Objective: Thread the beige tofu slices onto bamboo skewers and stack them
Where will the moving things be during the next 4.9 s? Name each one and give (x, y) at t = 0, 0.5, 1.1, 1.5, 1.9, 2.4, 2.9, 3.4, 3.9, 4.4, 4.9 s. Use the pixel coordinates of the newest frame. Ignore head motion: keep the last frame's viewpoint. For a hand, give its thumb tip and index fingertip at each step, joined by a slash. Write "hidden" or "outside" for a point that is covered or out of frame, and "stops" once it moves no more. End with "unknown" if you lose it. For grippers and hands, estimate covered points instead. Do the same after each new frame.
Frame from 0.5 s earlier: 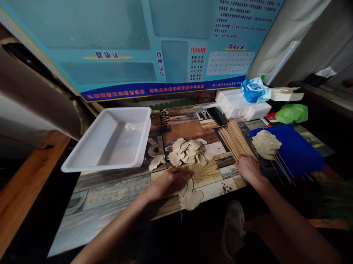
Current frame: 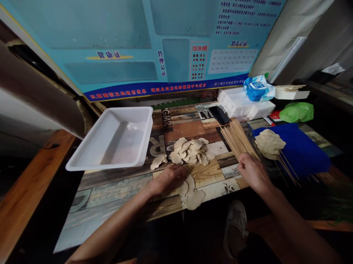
bamboo skewer: (231, 149) (198, 176) (192, 179) (192, 177) (194, 178) (193, 178) (195, 180) (203, 172) (199, 177) (194, 180) (195, 179)
beige tofu slice: hidden (181, 160) (177, 155) (175, 155) (178, 156) (179, 157) (187, 163) (198, 167) (194, 173) (191, 178) (192, 177)
beige tofu slice: hidden (190, 183) (190, 183) (190, 183) (190, 183) (190, 183) (190, 183) (186, 172) (182, 161) (178, 156) (181, 157)
left hand: (184, 178)/(185, 180) (176, 156)/(176, 154) (173, 154)/(173, 154) (176, 157)/(177, 156) (175, 157)/(175, 153) (177, 159)/(177, 156) (185, 166)/(185, 159) (193, 180)/(199, 179) (179, 160)/(179, 158) (172, 155)/(174, 155) (176, 157)/(176, 156)
right hand: (243, 164)/(240, 160) (214, 197)/(210, 199) (207, 202)/(204, 206) (207, 200)/(205, 206) (208, 200)/(205, 205) (207, 199)/(204, 204) (206, 199)/(203, 205) (213, 193)/(211, 199) (211, 198)/(209, 206) (208, 201)/(207, 208) (209, 200)/(207, 205)

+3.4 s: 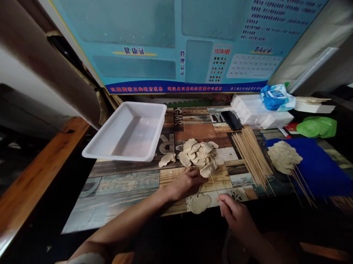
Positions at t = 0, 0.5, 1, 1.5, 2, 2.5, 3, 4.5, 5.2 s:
bamboo skewer: (212, 177) (207, 182) (201, 184) (202, 183) (201, 182) (203, 180) (210, 177) (204, 181) (202, 178)
beige tofu slice: (207, 171) (202, 176) (198, 182) (199, 180) (198, 178) (200, 177) (207, 173) (201, 181) (200, 179)
beige tofu slice: (194, 174) (191, 163) (188, 157) (191, 158) (191, 160) (198, 165) (204, 165) (197, 173) (196, 171)
large beige tofu slice: (200, 203) (200, 203) (200, 203) (200, 203) (200, 203) (200, 203) (200, 203) (192, 158) (190, 160)
left hand: (200, 183)/(206, 184) (189, 161)/(188, 160) (183, 155)/(184, 156) (186, 158)/(186, 157) (188, 160)/(186, 158) (194, 167)/(193, 160) (201, 177)/(198, 175) (188, 161)/(190, 158) (188, 162)/(187, 159)
right hand: (221, 201)/(218, 206) (218, 206)/(216, 213) (214, 208)/(212, 215) (216, 207)/(212, 212) (214, 205)/(210, 211) (214, 204)/(211, 210) (222, 201)/(217, 206) (218, 208)/(213, 210) (219, 204)/(213, 205)

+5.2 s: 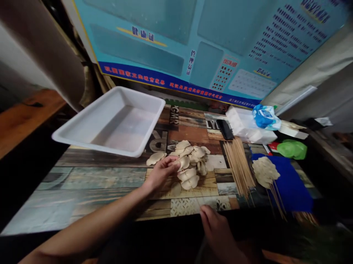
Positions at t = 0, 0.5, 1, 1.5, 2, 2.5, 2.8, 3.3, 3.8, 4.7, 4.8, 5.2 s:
bamboo skewer: (191, 183) (193, 185) (191, 189) (194, 188) (192, 190) (192, 190) (192, 191) (192, 191) (193, 189) stops
large beige tofu slice: (183, 163) (183, 164) (188, 178) (190, 178) (186, 179) (186, 180) (187, 180) (187, 182) (188, 179) (190, 178) (189, 178) hidden
beige tofu slice: hidden hidden hidden hidden hidden hidden (163, 158) (187, 160) (187, 157) (187, 161) (187, 162) (189, 172)
left hand: (182, 165)/(181, 162) (184, 167)/(184, 160) (187, 174)/(189, 171) (173, 168)/(174, 164) (165, 158)/(165, 157) (163, 161)/(164, 159) (158, 162)/(159, 163) (182, 158)/(182, 157) (182, 158)/(182, 158) (184, 165)/(182, 161) (186, 167)/(184, 162) (191, 174)/(190, 167)

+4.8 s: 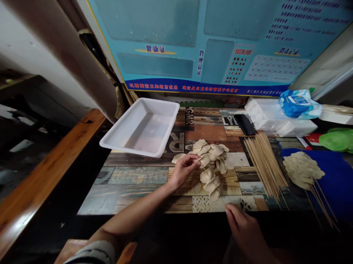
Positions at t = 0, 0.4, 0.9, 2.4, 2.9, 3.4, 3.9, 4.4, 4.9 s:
bamboo skewer: (213, 184) (212, 185) (310, 172) hidden hidden hidden hidden hidden hidden
bamboo skewer: hidden hidden hidden (239, 164) (229, 173) (227, 181) (220, 184) (216, 188) (216, 188)
beige tofu slice: (204, 160) (206, 169) hidden hidden hidden hidden hidden hidden hidden
left hand: (202, 165)/(200, 160) (208, 172)/(206, 165) (205, 171)/(204, 165) (198, 144)/(199, 145) (193, 156)/(195, 154) (194, 158)/(191, 156) (195, 151)/(194, 151) (193, 150)/(193, 150) (198, 153)/(197, 153)
right hand: (230, 210)/(223, 208) (231, 210)/(223, 209) (325, 198)/(320, 200) (257, 198)/(249, 195) (250, 208)/(242, 208) (246, 210)/(238, 211) (239, 211)/(231, 211) (235, 212)/(227, 212) (234, 213)/(227, 211)

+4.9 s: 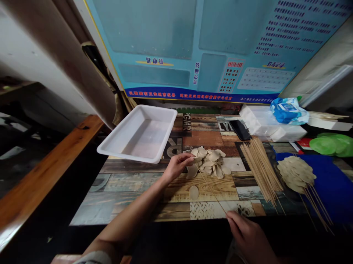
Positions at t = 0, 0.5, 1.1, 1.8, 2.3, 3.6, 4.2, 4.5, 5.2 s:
beige tofu slice: (196, 159) (195, 158) (196, 159) (199, 160) (210, 175) (206, 182) (207, 182) stops
beige tofu slice: hidden hidden hidden hidden hidden (193, 158) (196, 159) (199, 162) (205, 168)
left hand: (195, 159)/(194, 158) (192, 157)/(192, 156) (193, 159)/(194, 156) (196, 163)/(197, 159) (207, 177)/(202, 159) (190, 157)/(190, 156) (193, 161)/(192, 158) (196, 165)/(195, 161) (204, 173)/(201, 161)

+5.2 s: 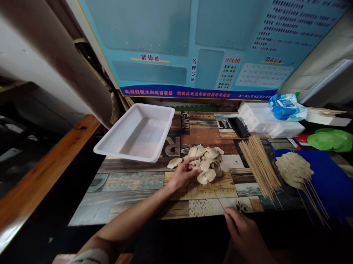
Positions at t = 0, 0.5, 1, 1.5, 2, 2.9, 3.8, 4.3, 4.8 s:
bamboo skewer: (212, 188) (219, 188) (218, 187) (215, 188) (213, 187) (214, 186) (213, 188) (217, 192) (226, 188)
beige tofu slice: (207, 177) (216, 179) (213, 179) (210, 181) (209, 181) (210, 179) (210, 182) (215, 191) (225, 187)
beige tofu slice: (204, 166) (211, 170) (209, 170) (205, 172) (203, 172) (206, 170) (206, 174) (213, 182) (221, 179)
beige tofu slice: hidden hidden hidden (197, 155) (200, 156) (200, 159) (201, 165) (210, 173) (217, 171)
left hand: (202, 171)/(199, 159) (191, 172)/(192, 165) (192, 158)/(192, 156) (194, 156)/(194, 152) (197, 159)/(196, 158) (199, 162)/(198, 156) (204, 168)/(205, 165) (210, 176)/(212, 175) (203, 154)/(202, 152)
right hand: (228, 215)/(221, 214) (232, 212)/(227, 214) (232, 213)/(226, 216) (232, 215)/(225, 217) (228, 213)/(223, 216) (229, 210)/(223, 208) (229, 212)/(222, 212) (230, 210)/(222, 212) (239, 211)/(232, 213)

